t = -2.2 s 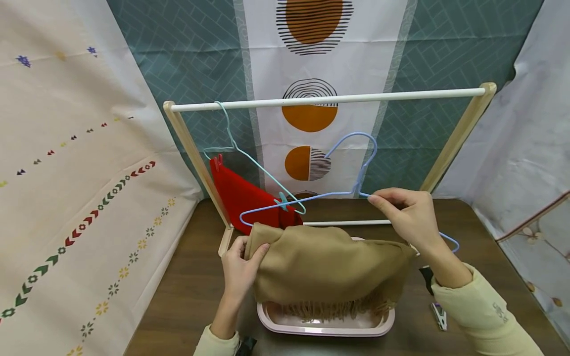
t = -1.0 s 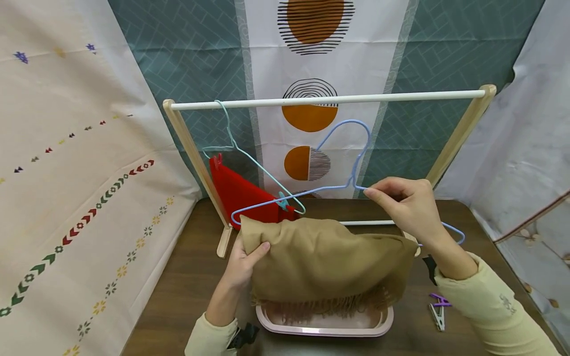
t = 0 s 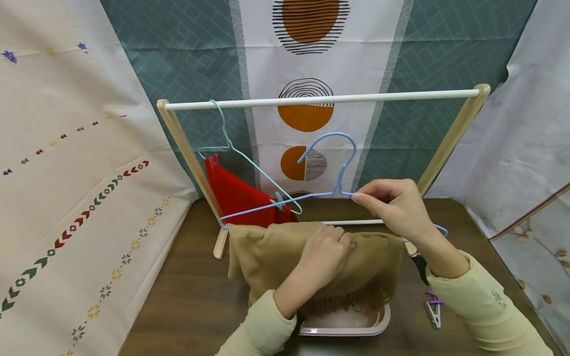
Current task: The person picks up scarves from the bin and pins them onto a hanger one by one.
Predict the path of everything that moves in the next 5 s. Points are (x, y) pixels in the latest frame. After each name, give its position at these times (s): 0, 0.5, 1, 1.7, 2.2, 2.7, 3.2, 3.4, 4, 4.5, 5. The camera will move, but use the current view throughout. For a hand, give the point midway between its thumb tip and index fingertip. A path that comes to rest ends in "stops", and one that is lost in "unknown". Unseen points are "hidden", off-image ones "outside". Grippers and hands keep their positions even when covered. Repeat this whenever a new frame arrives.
blue wire hanger: (338, 193) (327, 194) (337, 193) (362, 154) (373, 150) (363, 176) (350, 195) (350, 199) (336, 196) (336, 195) (338, 174)
tan fringed scarf: (315, 265) (318, 265) (328, 265) (339, 245) (343, 244) (338, 252) (336, 266) (334, 265) (329, 265) (328, 258) (330, 254)
left hand: (348, 240) (359, 243) (299, 234) (256, 230) (272, 256) (251, 222) (264, 230) (260, 231) (250, 224) (299, 235) (324, 238)
right hand: (354, 198) (343, 200) (354, 197) (381, 159) (393, 154) (380, 180) (368, 200) (373, 206) (420, 222) (422, 228) (428, 211)

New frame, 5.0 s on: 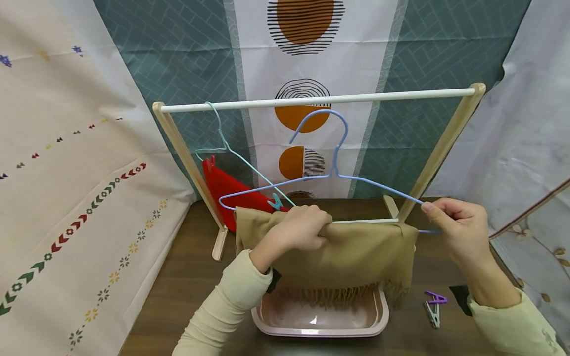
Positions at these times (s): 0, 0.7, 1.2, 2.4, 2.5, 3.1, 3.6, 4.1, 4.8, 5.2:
blue wire hanger: (334, 175) (320, 176) (320, 181) (352, 171) (353, 172) (344, 180) (354, 187) (338, 162) (343, 137) (358, 134)
tan fringed scarf: (326, 255) (319, 249) (317, 249) (332, 246) (333, 248) (331, 254) (318, 259) (326, 246) (327, 233) (335, 231)
left hand: (321, 239) (386, 232) (385, 234) (252, 249) (239, 232) (253, 205) (253, 202) (242, 198) (250, 182) (263, 178)
right hand: (424, 211) (409, 213) (409, 213) (442, 201) (443, 201) (433, 206) (421, 220) (438, 238) (421, 298) (424, 298)

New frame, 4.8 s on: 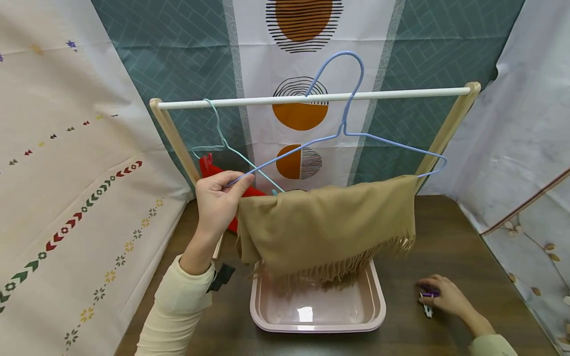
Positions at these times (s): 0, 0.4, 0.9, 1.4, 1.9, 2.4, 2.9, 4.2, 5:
blue wire hanger: (342, 134) (357, 131) (371, 135) (371, 142) (373, 146) (377, 153) (382, 160) (364, 163) (353, 159)
tan fringed scarf: (327, 229) (335, 227) (345, 230) (348, 233) (349, 236) (350, 238) (350, 244) (338, 242) (332, 239)
purple clothespin: (428, 294) (432, 289) (432, 275) (425, 261) (398, 233) (349, 208) (304, 209) (283, 211) (275, 208)
left hand: (249, 179) (263, 175) (276, 178) (278, 183) (280, 188) (283, 193) (287, 197) (271, 199) (261, 194)
right hand: (417, 294) (419, 293) (426, 280) (423, 260) (400, 233) (352, 207) (307, 204) (385, 243) (421, 279)

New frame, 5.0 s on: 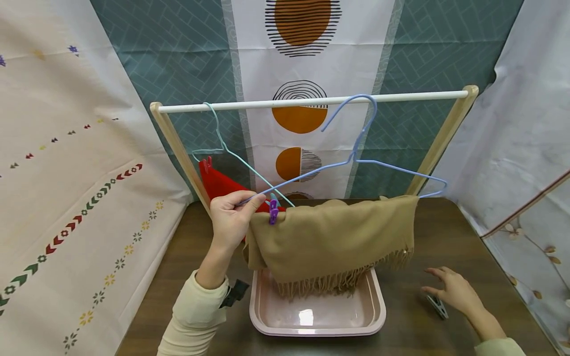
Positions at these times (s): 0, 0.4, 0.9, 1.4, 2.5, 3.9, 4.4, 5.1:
blue wire hanger: (352, 161) (351, 163) (352, 164) (353, 165) (353, 166) (354, 170) (354, 171) (358, 183)
tan fringed scarf: (331, 241) (330, 242) (331, 243) (331, 244) (330, 245) (330, 248) (330, 248) (327, 253)
gray clothespin: (437, 307) (432, 294) (430, 293) (435, 292) (445, 279) (438, 249) (437, 225) (412, 219)
right hand: (422, 282) (422, 293) (421, 294) (428, 292) (437, 273) (441, 246) (443, 223) (417, 218)

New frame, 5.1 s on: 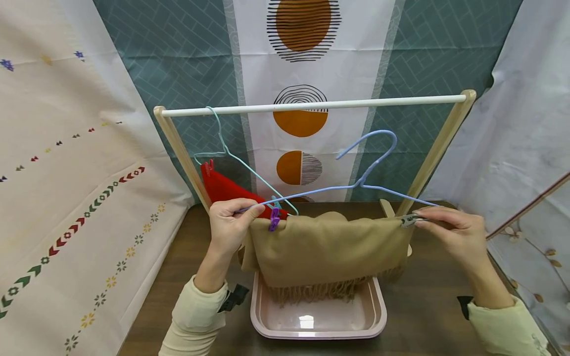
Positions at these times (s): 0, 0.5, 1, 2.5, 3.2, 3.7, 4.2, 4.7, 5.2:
blue wire hanger: (358, 185) (363, 193) (362, 188) (353, 179) (406, 148) (426, 130) (446, 112) (405, 113) (383, 134)
tan fringed scarf: (328, 254) (326, 255) (327, 251) (336, 257) (377, 237) (392, 227) (406, 218) (390, 206) (379, 210)
purple clothespin: (275, 219) (277, 220) (274, 218) (271, 217) (308, 180) (326, 163) (343, 148) (341, 140) (337, 155)
gray clothespin: (411, 220) (403, 218) (406, 211) (420, 218) (478, 207) (495, 196) (512, 185) (465, 172) (436, 182)
left hand: (261, 206) (262, 210) (260, 210) (253, 201) (201, 177) (182, 172) stops
right hand: (416, 220) (404, 216) (410, 206) (442, 204) (512, 196) unknown

